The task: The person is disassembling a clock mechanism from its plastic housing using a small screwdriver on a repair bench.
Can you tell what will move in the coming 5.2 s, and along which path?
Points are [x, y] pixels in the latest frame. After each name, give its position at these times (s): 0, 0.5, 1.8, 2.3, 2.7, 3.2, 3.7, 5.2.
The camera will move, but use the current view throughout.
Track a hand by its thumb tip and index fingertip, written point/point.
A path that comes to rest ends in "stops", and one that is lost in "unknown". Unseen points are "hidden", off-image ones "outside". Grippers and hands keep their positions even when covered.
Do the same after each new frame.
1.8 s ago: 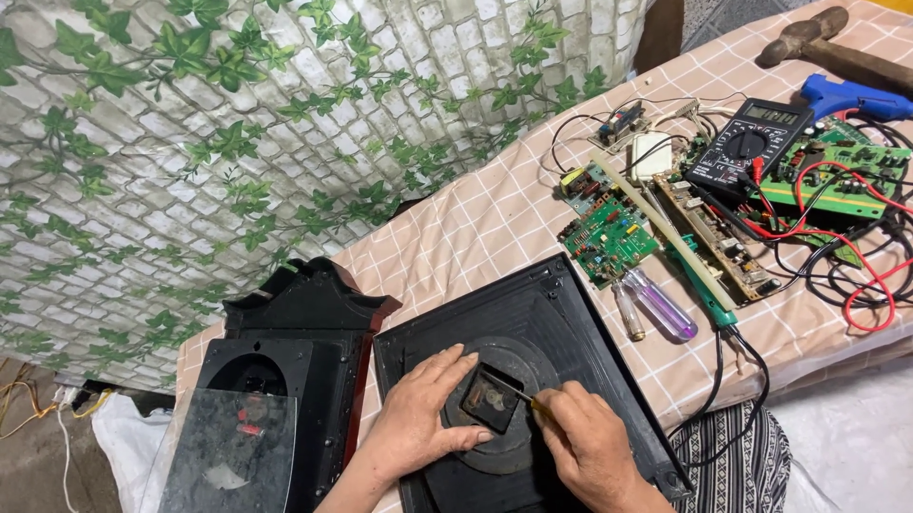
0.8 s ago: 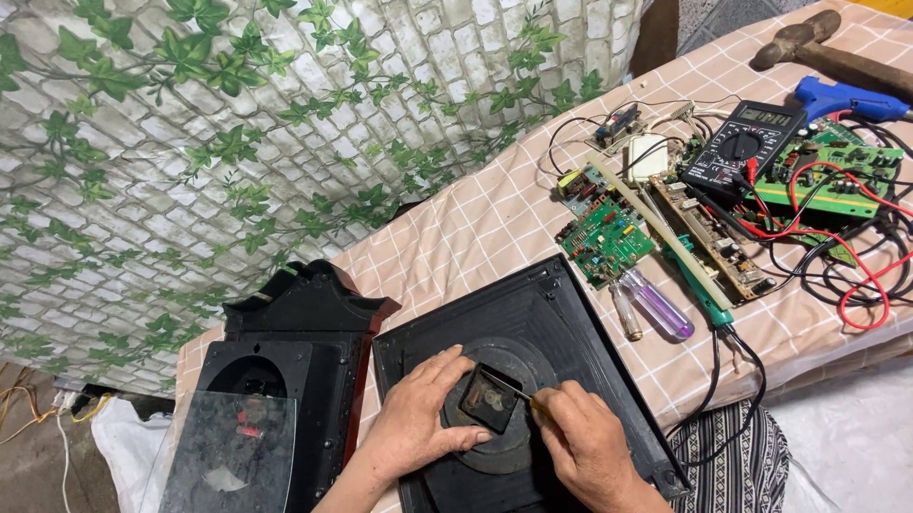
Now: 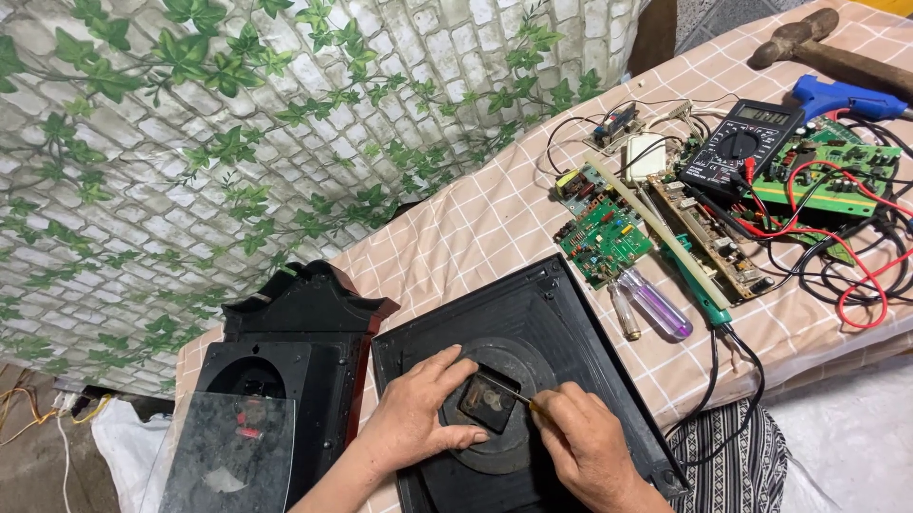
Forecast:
small yellow-handled screwdriver: [536, 405] [541, 410] [542, 406] [535, 403] [536, 402] [535, 398] [534, 399] [577, 421]
left hand: [483, 442]/[474, 366] [462, 441]/[473, 377] [455, 439]/[479, 375] [467, 423]/[472, 358] stops
right hand: [538, 414]/[533, 408] [545, 415]/[543, 419] [544, 411]/[543, 413] [538, 408]/[538, 408] [536, 409]/[534, 407] [535, 406]/[533, 402] [536, 407]/[533, 402] [579, 434]/[576, 427]

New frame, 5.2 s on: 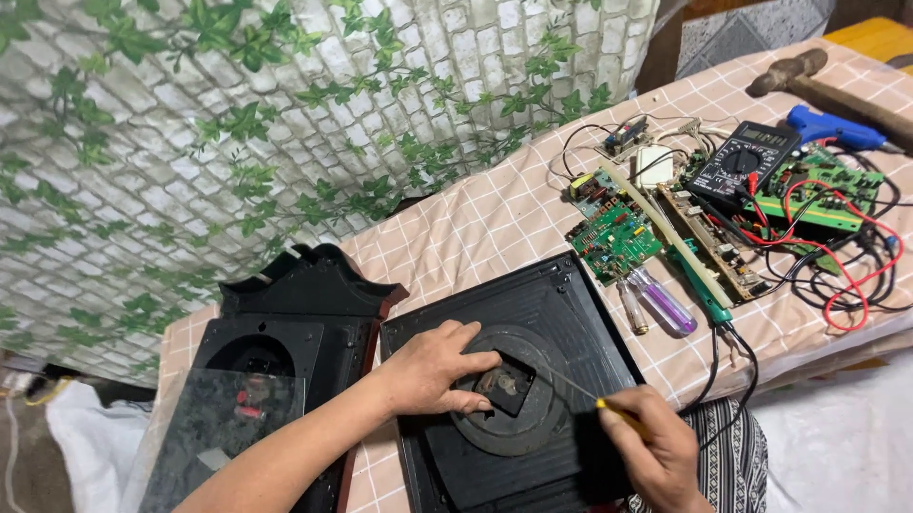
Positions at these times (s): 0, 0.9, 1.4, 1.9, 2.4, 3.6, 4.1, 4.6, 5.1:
small yellow-handled screwdriver: [603, 405] [731, 490] outside [754, 509] [755, 504] [560, 389] [553, 390] [599, 406] [640, 443]
left hand: [487, 410]/[495, 363] [481, 427]/[486, 370] [489, 410]/[500, 346] [488, 412]/[499, 356] [489, 412]/[502, 357] [494, 404]/[492, 362] [495, 404]/[494, 363] [511, 430]/[507, 370] [533, 431]/[519, 390]
right hand: [606, 416]/[602, 410] [738, 498]/[733, 491] [782, 508]/[765, 508] [765, 512]/[749, 496] [765, 509]/[751, 491] [562, 398]/[564, 390] [555, 398]/[554, 390] [599, 424]/[600, 412] [643, 460]/[642, 449]

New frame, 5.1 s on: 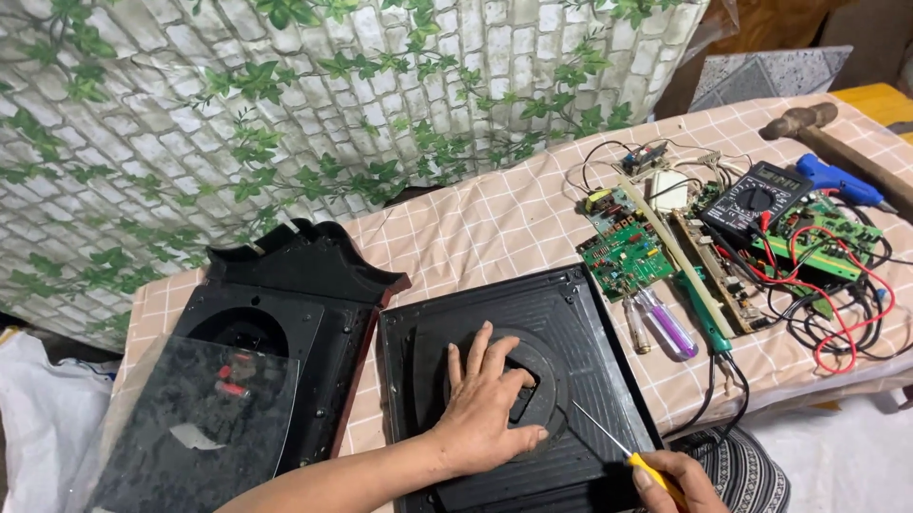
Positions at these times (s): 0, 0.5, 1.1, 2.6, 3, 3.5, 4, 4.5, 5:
small yellow-handled screwdriver: [635, 459] [649, 464] [651, 470] [645, 492] [584, 416] [558, 394] [561, 394] [559, 394] [553, 401]
left hand: [542, 437]/[530, 395] [523, 443]/[523, 384] [539, 425]/[533, 398] [473, 380]/[504, 333] [481, 373]/[499, 338] [480, 372]/[497, 337] [481, 374]/[497, 343] [482, 374]/[498, 346] [490, 372]/[497, 340]
right hand: [637, 476]/[636, 465] [648, 482]/[652, 469] [654, 483]/[651, 469] [648, 498]/[644, 491] [582, 427]/[586, 418] [561, 403]/[562, 396] [562, 404]/[563, 398] [560, 405]/[561, 398] [556, 409]/[555, 403]

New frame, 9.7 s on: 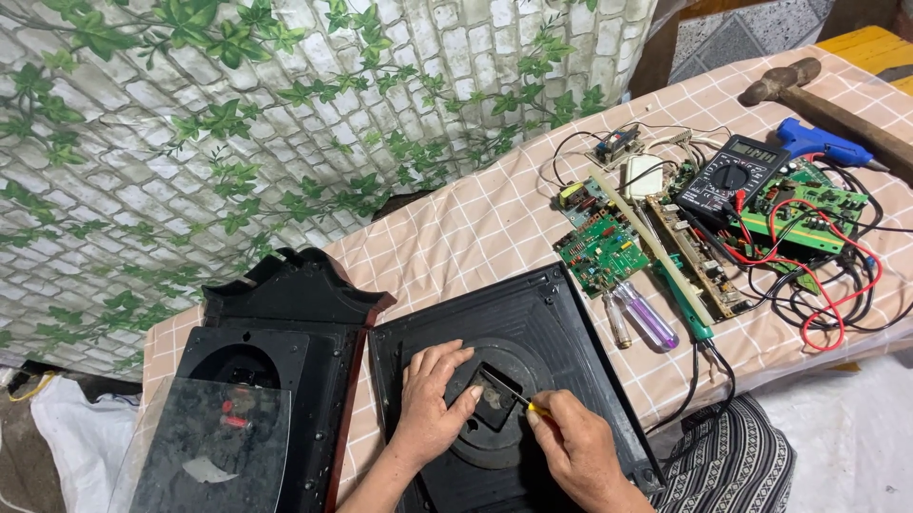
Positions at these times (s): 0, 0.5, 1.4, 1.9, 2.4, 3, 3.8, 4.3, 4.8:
left hand: [479, 388]/[474, 352] [478, 389]/[472, 352] [477, 391]/[474, 353] [480, 387]/[482, 372] [482, 387]/[476, 366] stops
right hand: [532, 415]/[534, 411] [532, 414]/[535, 409] [536, 394]/[540, 402] [538, 383]/[548, 398] [536, 396]/[535, 407] stops

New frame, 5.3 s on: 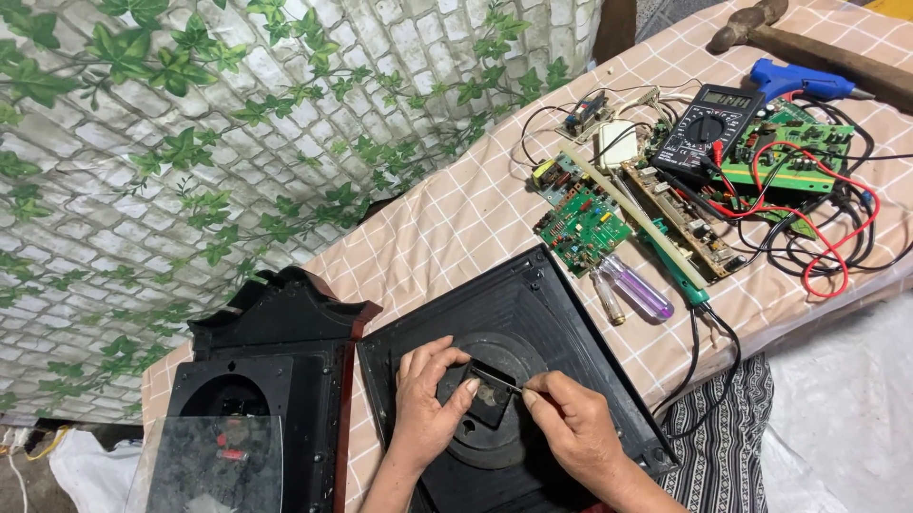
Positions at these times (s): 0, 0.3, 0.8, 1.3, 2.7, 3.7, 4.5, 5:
left hand: [475, 382]/[470, 360] [475, 383]/[469, 360] [476, 383]/[473, 362] [486, 388]/[474, 363] [525, 406]/[532, 391] [486, 404]/[455, 357] [482, 405]/[462, 367] [482, 408]/[463, 365]
right hand: [528, 395]/[524, 402] [528, 395]/[524, 401] [529, 397]/[526, 404] [526, 405]/[532, 397] [535, 410]/[540, 391] [535, 410]/[536, 406] [533, 407]/[539, 397] [530, 404]/[545, 403]

